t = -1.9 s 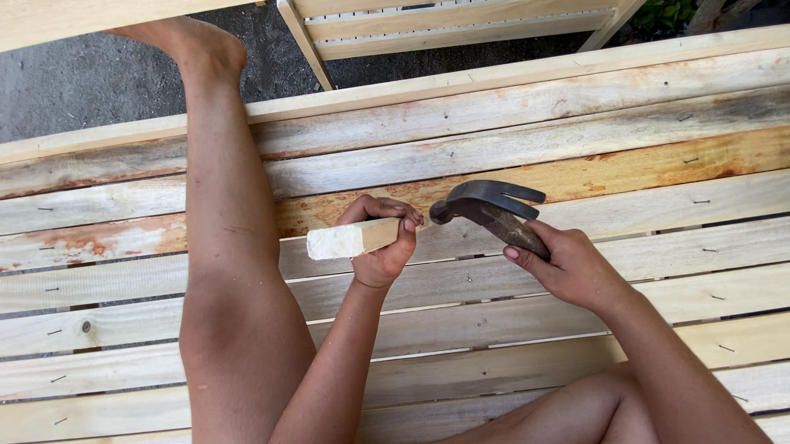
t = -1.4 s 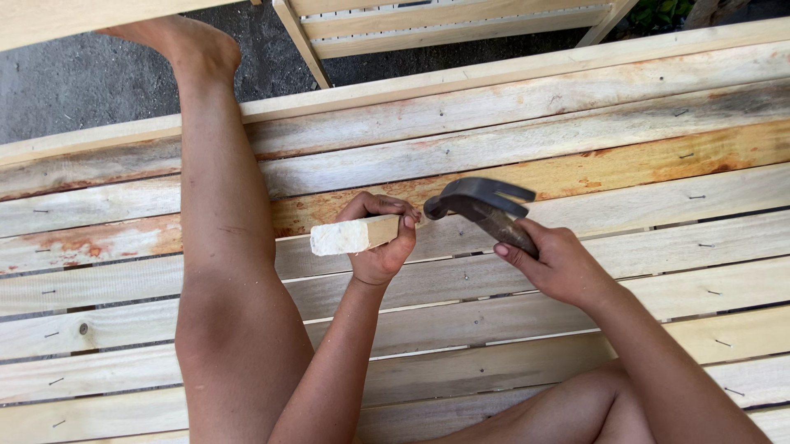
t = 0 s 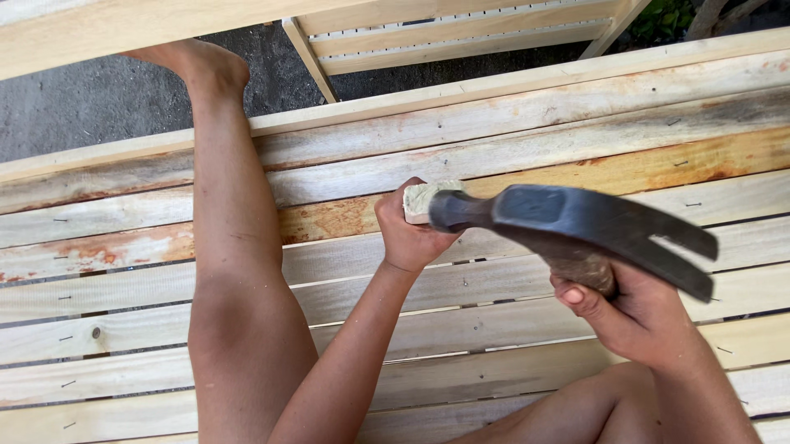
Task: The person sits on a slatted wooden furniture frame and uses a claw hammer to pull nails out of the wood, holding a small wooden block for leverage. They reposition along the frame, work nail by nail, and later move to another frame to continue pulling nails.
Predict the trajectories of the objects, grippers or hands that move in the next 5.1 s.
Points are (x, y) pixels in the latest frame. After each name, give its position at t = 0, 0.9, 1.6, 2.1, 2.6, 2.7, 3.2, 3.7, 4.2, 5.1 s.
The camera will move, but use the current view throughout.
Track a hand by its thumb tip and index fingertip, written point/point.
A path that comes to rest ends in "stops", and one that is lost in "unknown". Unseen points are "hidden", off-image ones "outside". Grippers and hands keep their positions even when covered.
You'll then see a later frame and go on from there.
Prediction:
claw hammer with dark wooden handle: (580, 259) (554, 261) (528, 243) (549, 240) (541, 242) (528, 253) (574, 204) (569, 214) (550, 207) (527, 229)
pale wedge-shaped wooden block: (426, 205) (366, 215) (391, 209) (379, 206) (387, 212) (391, 220) (373, 151) (386, 170) (368, 199) (366, 192)
left hand: (470, 217)/(440, 203) (406, 216)/(382, 200) (430, 205)/(419, 203) (421, 204)/(403, 192) (428, 212)/(419, 208) (430, 220)/(417, 213) (407, 151)/(387, 139) (422, 170)/(413, 167) (415, 196)/(400, 196) (408, 185)/(389, 181)
right hand: (570, 291)/(562, 253) (537, 274)/(558, 266) (521, 254)/(539, 246) (553, 262)/(567, 249) (536, 259)/(550, 252) (528, 265)/(547, 258) (567, 189)/(557, 205) (559, 200)/(551, 217) (539, 209)/(545, 228) (520, 241)/(542, 250)

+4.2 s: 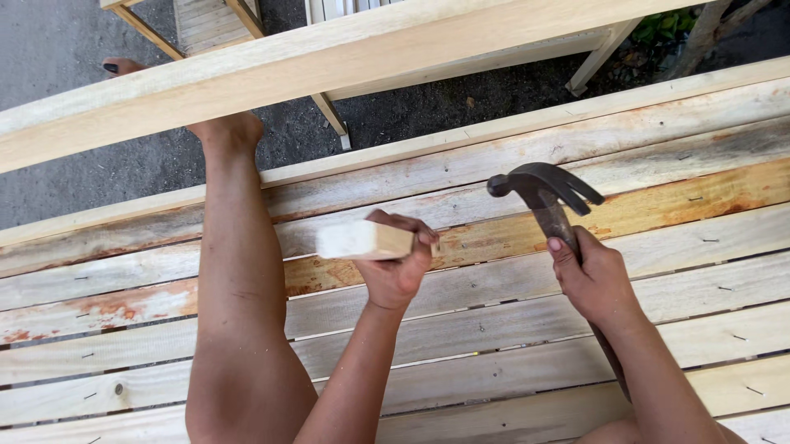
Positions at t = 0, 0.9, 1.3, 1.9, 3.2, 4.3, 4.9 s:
claw hammer with dark wooden handle: (562, 237) (539, 256) (543, 258) (537, 252) (508, 230) (547, 295) (541, 263)
pale wedge-shaped wooden block: (377, 242) (374, 233) (371, 233) (395, 217) (373, 205) (393, 266) (405, 268)
left hand: (424, 236)/(409, 237) (416, 223)/(397, 220) (416, 221)/(398, 222) (433, 213)/(415, 211) (412, 203)/(392, 195) (450, 259)/(425, 264) (441, 258)/(418, 261)
right hand: (551, 240)/(558, 258) (533, 269)/(556, 277) (533, 270)/(556, 283) (525, 263)/(548, 270) (502, 244)/(524, 252) (554, 335)/(553, 306) (533, 275)/(556, 275)

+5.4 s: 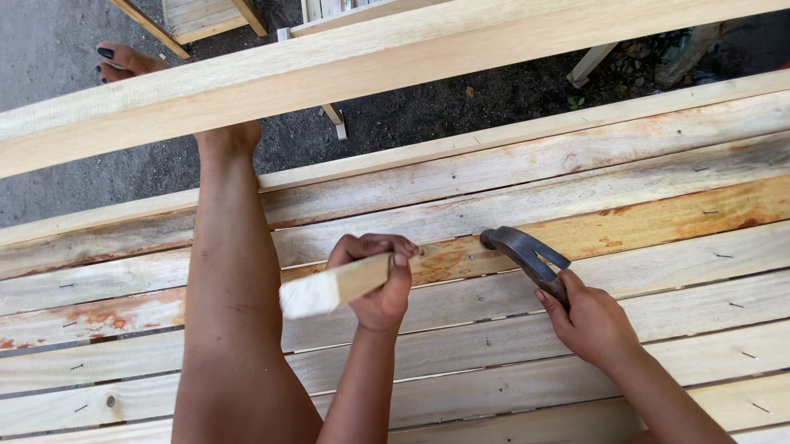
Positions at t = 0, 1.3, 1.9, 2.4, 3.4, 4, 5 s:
claw hammer with dark wooden handle: (549, 281) (544, 276) (574, 279) (513, 274) (513, 256) (524, 234) (531, 237)
pale wedge-shaped wooden block: (348, 281) (381, 304) (381, 302) (386, 288) (391, 262) (401, 267) (418, 268)
left hand: (401, 250)/(380, 255) (430, 281)/(405, 284) (427, 280)/(406, 284) (424, 271)/(402, 273) (432, 254)/(422, 250) outside (381, 209)/(389, 212)
right hand: (540, 293)/(559, 292) (533, 289)/(554, 289) (560, 292)/(581, 293) (515, 288)/(537, 285) (510, 268)/(533, 262) (502, 237)/(523, 238) (523, 250)/(531, 248)

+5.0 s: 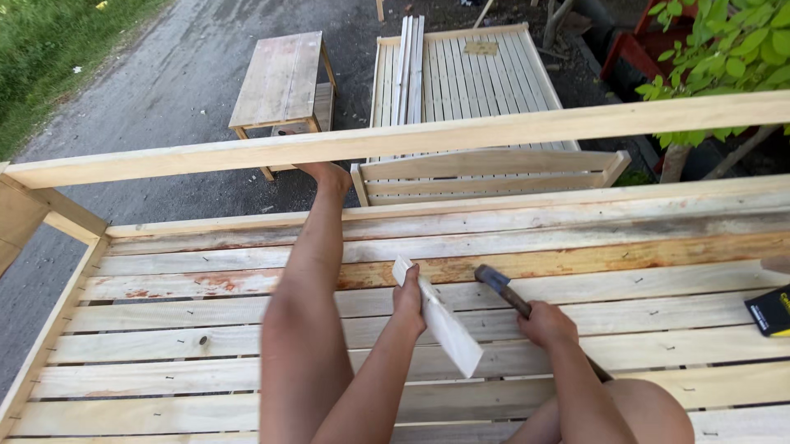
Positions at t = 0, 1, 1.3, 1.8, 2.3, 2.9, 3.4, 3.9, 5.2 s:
claw hammer with dark wooden handle: (523, 308) (495, 212) (459, 176) (390, 148) (232, 188) (184, 276) (158, 290) (149, 247) (83, 320)
pale wedge-shaped wooden block: (437, 317) (407, 216) (398, 203) (368, 165) (206, 160) (161, 268) (132, 284) (119, 233) (43, 306)
left hand: (416, 264)/(420, 275) (405, 173)/(403, 171) (392, 157)/(372, 152) (313, 128)/(327, 130) (159, 325)/(141, 329) outside outside outside outside
right hand: (517, 317)/(524, 320) (478, 228)/(497, 238) (431, 154)/(441, 168) (358, 135)/(364, 140) (184, 138)/(182, 152) (139, 251)/(136, 260) (116, 263)/(116, 272) (118, 215)/(112, 227) (46, 289)/(62, 300)

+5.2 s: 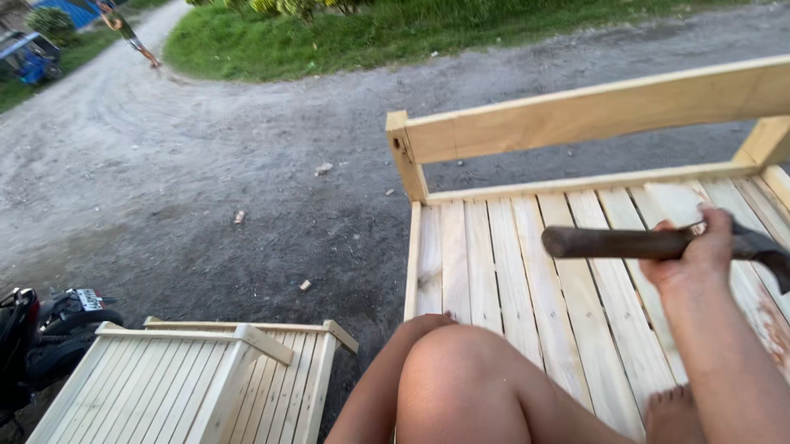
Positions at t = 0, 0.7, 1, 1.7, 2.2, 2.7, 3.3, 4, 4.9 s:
claw hammer with dark wooden handle: (667, 244) (646, 263) (610, 277) (590, 302) (584, 314) (540, 307) (535, 314) (533, 315) (539, 311)
pale wedge-shaped wooden block: (676, 207) (612, 241) (574, 260) (551, 297) (554, 303) (492, 287) (455, 286) (424, 249) (419, 266)
left hand: (501, 347)/(499, 342) (489, 301)/(468, 283) (478, 305)/(475, 279) (478, 316)/(481, 280) (493, 322)/(485, 284) (497, 266)/(491, 276) (470, 286)/(450, 272) (445, 248)/(425, 242) (446, 268)/(435, 261)
right hand: (704, 203)/(689, 218) (638, 219)/(634, 221) (589, 241)/(596, 250) (561, 282)/(572, 287) (554, 296)/(575, 299) (514, 288)/(524, 293) (515, 291)/(534, 289) (515, 296)/(536, 290) (521, 292)/(539, 283)

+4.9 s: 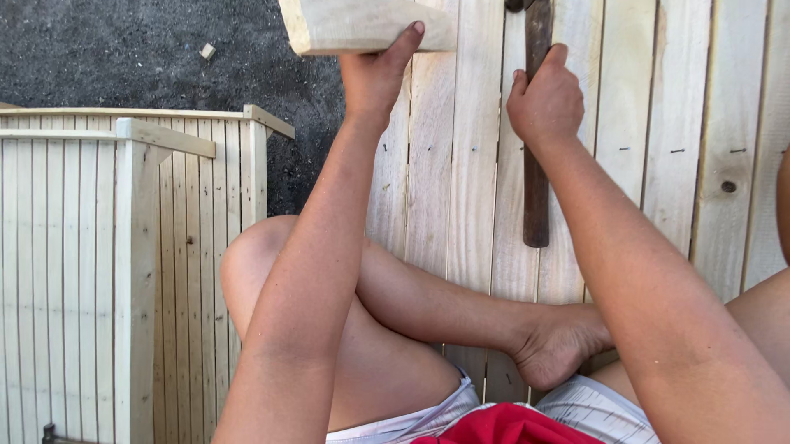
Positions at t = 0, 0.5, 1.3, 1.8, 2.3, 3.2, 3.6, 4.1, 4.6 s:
claw hammer with dark wooden handle: (537, 105) (533, 112) (518, 117) outside outside outside outside (528, 76) (534, 84)
pale wedge-shaped wooden block: (368, 25) outside outside outside outside outside outside outside outside
left hand: (416, 32)/(396, 15) outside outside outside outside outside outside outside outside
right hand: (519, 75)/(550, 62) (515, 83)/(548, 65) (500, 85)/(527, 76) outside outside outside outside (508, 51)/(518, 43) (511, 90)/(526, 91)

